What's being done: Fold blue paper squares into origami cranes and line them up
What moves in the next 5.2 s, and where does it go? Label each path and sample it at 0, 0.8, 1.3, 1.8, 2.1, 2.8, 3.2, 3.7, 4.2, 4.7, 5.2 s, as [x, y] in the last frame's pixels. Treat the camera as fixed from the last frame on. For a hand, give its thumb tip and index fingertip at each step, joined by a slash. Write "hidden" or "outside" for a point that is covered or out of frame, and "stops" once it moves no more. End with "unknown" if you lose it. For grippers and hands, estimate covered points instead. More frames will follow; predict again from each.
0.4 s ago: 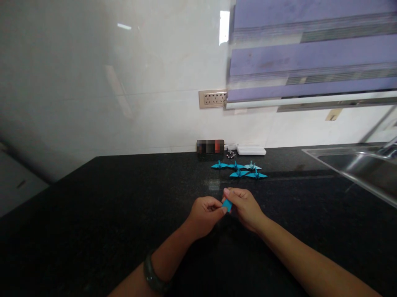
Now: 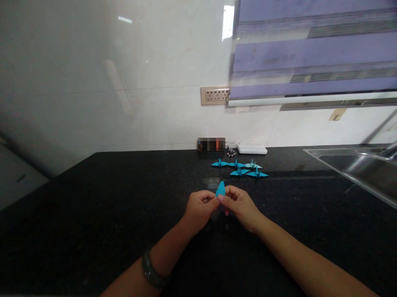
partly folded blue paper crane: [221, 191] [223, 197] [223, 198] [225, 201] [218, 189] [224, 199] [226, 193] [221, 192] [219, 188] [222, 194] [226, 199]
right hand: [220, 196]/[221, 199] [223, 190]/[225, 196] [219, 196]/[222, 200] [225, 185]/[223, 196] [219, 195]/[223, 201] [225, 186]/[227, 192] [219, 195]/[226, 202] [221, 192]/[223, 198] [220, 193]/[225, 200] [223, 188]/[226, 196] [225, 185]/[228, 197]

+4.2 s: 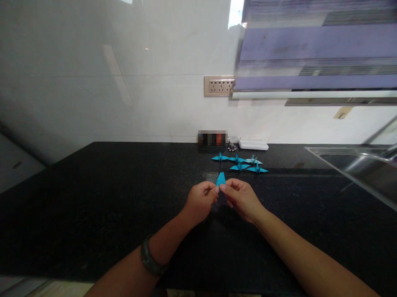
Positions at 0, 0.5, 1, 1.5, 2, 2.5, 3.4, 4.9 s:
partly folded blue paper crane: [221, 181] [223, 187] [227, 192] [220, 182] [221, 182] [222, 182] [223, 189] [219, 183]
left hand: [219, 188]/[219, 195] [223, 192]/[222, 199] [226, 196]/[224, 202] [218, 185]/[218, 194] [220, 186]/[220, 194] [224, 192]/[222, 188] [217, 193]/[225, 193] [223, 190]/[220, 192]
right hand: [222, 185]/[226, 192] [225, 181]/[227, 189] [228, 178]/[229, 190] [222, 187]/[223, 190] [223, 187]/[223, 190] [227, 188]/[227, 193] [228, 192]/[219, 181] [222, 188]/[224, 191]

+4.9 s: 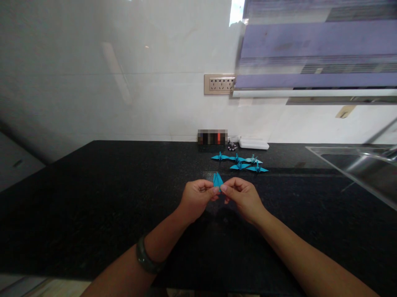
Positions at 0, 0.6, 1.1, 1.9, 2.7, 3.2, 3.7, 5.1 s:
partly folded blue paper crane: [218, 182] [219, 181] [224, 185] [224, 190] [226, 187] [225, 189] [227, 195] [219, 183]
left hand: [222, 190]/[218, 191] [222, 191]/[221, 196] [224, 195]/[222, 200] [226, 199]/[222, 203] [225, 198]/[221, 205] [225, 198]/[222, 205] [227, 201]/[224, 207] [220, 188]/[219, 192]
right hand: [221, 188]/[223, 190] [223, 187]/[225, 190] [221, 191]/[227, 196] [225, 183]/[228, 189] [220, 191]/[223, 196] [221, 187]/[223, 194] [224, 181]/[226, 192] [219, 192]/[226, 199]

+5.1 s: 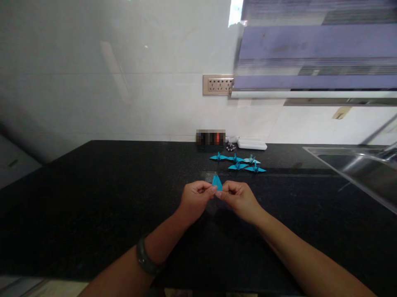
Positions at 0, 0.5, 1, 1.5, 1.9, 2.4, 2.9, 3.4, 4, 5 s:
partly folded blue paper crane: [217, 183] [219, 185] [218, 183] [218, 185] [219, 184] [221, 188] [224, 187] [226, 194] [219, 182] [224, 193]
left hand: [218, 188]/[217, 192] [218, 189]/[219, 195] [218, 188]/[218, 192] [221, 193]/[221, 198] [222, 194]/[222, 199] [223, 196]/[223, 203] [223, 199]/[225, 205] [225, 201]/[224, 208] [221, 193]/[219, 200] [224, 200]/[222, 208]
right hand: [217, 192]/[224, 199] [214, 196]/[217, 202] [217, 192]/[217, 200] [220, 186]/[221, 191] [219, 188]/[223, 193] [224, 182]/[225, 187] [219, 190]/[222, 196] [224, 179]/[231, 194] [219, 187]/[223, 194] [224, 180]/[222, 191]

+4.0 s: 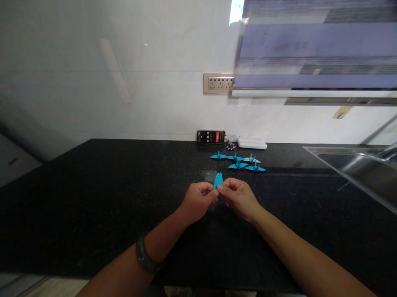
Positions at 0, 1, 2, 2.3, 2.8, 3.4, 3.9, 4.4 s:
partly folded blue paper crane: [218, 181] [223, 192] [213, 180] [214, 181] [215, 180] [216, 179] [217, 182] [218, 184]
left hand: [220, 192]/[218, 199] [224, 199]/[222, 207] [213, 182]/[213, 188] [214, 183]/[213, 188] [216, 185]/[215, 186] [219, 187]/[217, 186] [219, 189]/[215, 183] [220, 192]/[216, 187]
right hand: [218, 187]/[222, 193] [223, 179]/[222, 190] [221, 183]/[219, 190] [220, 185]/[219, 191] [221, 183]/[220, 187] [221, 187]/[221, 185] [221, 188]/[222, 188] [222, 190]/[221, 188]

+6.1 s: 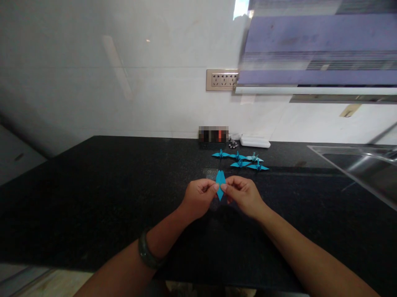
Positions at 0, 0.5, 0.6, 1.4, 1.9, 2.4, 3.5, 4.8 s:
left hand: [219, 186]/[221, 192] [218, 186]/[219, 194] [219, 186]/[219, 195] [219, 185]/[218, 190] [217, 181]/[219, 189] [225, 186]/[227, 195] [221, 188]/[218, 179] [221, 189]/[219, 185]

